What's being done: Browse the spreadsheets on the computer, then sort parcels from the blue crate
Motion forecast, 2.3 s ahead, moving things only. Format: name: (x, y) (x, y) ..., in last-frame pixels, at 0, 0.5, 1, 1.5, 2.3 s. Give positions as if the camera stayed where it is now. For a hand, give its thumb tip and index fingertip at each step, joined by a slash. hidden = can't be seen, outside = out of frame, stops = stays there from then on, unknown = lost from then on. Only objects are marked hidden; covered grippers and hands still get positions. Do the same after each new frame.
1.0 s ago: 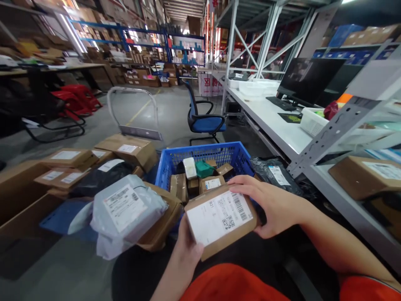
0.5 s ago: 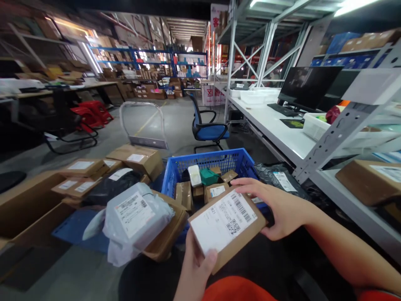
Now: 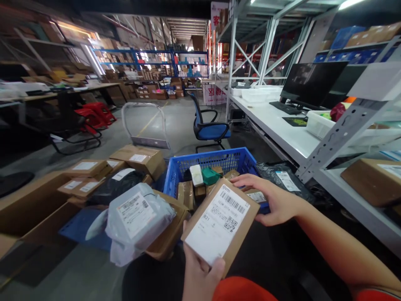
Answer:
small brown cardboard box with white shipping label: (221, 226) (223, 224) (214, 215) (216, 213) (224, 213)
left hand: (219, 249)/(186, 227) (222, 249)/(188, 229) (215, 235)/(186, 226) (215, 236)/(190, 229) (210, 224)/(212, 214)
right hand: (256, 219)/(235, 186) (259, 217)/(238, 185) (238, 212)/(227, 189) (224, 215)/(223, 192) (232, 204)/(228, 191)

